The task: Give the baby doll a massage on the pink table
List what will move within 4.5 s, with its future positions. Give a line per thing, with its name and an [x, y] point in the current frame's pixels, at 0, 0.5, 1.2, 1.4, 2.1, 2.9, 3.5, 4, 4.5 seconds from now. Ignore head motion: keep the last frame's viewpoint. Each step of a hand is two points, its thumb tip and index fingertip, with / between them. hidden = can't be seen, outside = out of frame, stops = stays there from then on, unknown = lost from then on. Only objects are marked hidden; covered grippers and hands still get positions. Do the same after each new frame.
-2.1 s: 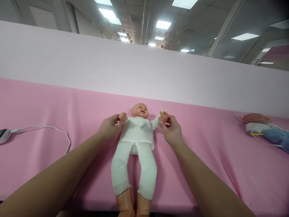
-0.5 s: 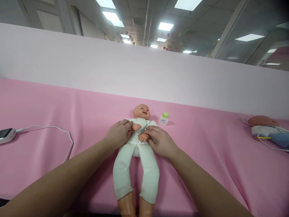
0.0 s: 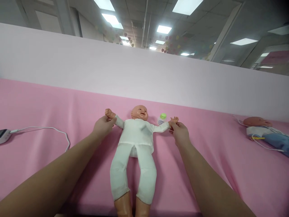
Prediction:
left hand: [116, 119]/[114, 121] [113, 117]/[111, 118] [127, 127]/[126, 123] [129, 130]/[130, 128] [125, 125]/[125, 121] [115, 116]/[113, 116] [130, 133]/[133, 128] [120, 117]/[119, 117] [111, 117]/[111, 118]

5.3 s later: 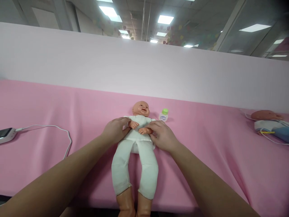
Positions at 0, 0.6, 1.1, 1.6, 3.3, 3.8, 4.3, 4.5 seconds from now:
baby doll in white outfit: [136, 139] [137, 138] [137, 139] [136, 139] hidden [138, 141] [142, 142] [142, 140]
left hand: [130, 128]/[133, 124] [112, 115]/[111, 115] [120, 117]/[117, 115] [130, 127]/[132, 124] [122, 173]/[122, 155] [114, 214]/[113, 175] [98, 200]/[93, 174] [107, 177]/[99, 155]
right hand: [151, 133]/[144, 130] [170, 122]/[174, 121] [166, 119]/[172, 113] [149, 133]/[143, 128] unknown

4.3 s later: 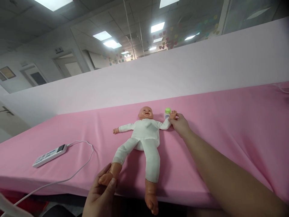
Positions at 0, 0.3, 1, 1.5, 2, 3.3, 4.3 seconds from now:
left hand: [114, 177]/[112, 165] [120, 165]/[114, 152] [137, 144]/[131, 133] unknown

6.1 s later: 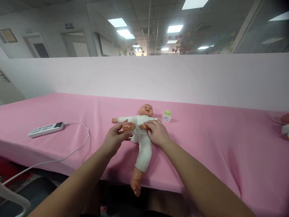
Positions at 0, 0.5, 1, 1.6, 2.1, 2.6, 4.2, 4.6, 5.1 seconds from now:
left hand: [133, 132]/[132, 125] [126, 163]/[124, 150] [118, 171]/[118, 159] [131, 145]/[131, 133] [125, 161]/[123, 148] [118, 173]/[117, 158] [116, 175]/[117, 162] [127, 148]/[128, 137] [125, 155]/[127, 144]
right hand: [149, 129]/[144, 125] [165, 118]/[169, 112] [172, 122]/[177, 119] [147, 130]/[141, 128] [165, 117]/[169, 112] [173, 123]/[180, 120] unknown

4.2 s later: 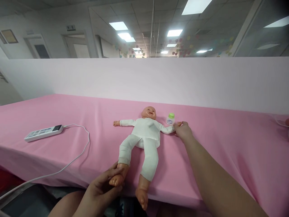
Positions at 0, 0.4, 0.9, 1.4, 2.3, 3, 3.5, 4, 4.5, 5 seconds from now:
left hand: [122, 185]/[121, 169] [134, 154]/[134, 142] [131, 162]/[133, 150] [119, 192]/[123, 174] [120, 123]/[118, 120] [122, 119]/[118, 116] [125, 114]/[125, 116] [136, 116]/[136, 114] [143, 126]/[147, 121] [128, 115]/[129, 116]

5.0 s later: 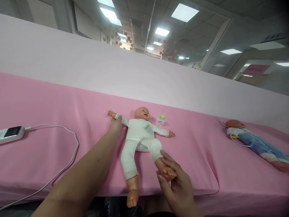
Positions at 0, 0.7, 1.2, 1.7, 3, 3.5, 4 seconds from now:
left hand: [121, 115]/[121, 116] [126, 114]/[126, 114] [142, 132]/[147, 123] [138, 125]/[137, 114] [146, 134]/[149, 124] [142, 128]/[143, 119] unknown
right hand: [160, 175]/[162, 160] [159, 187]/[159, 171] [155, 153]/[157, 142] [158, 152]/[161, 140] [157, 164]/[157, 151] [153, 148]/[154, 138] [160, 194]/[160, 174]

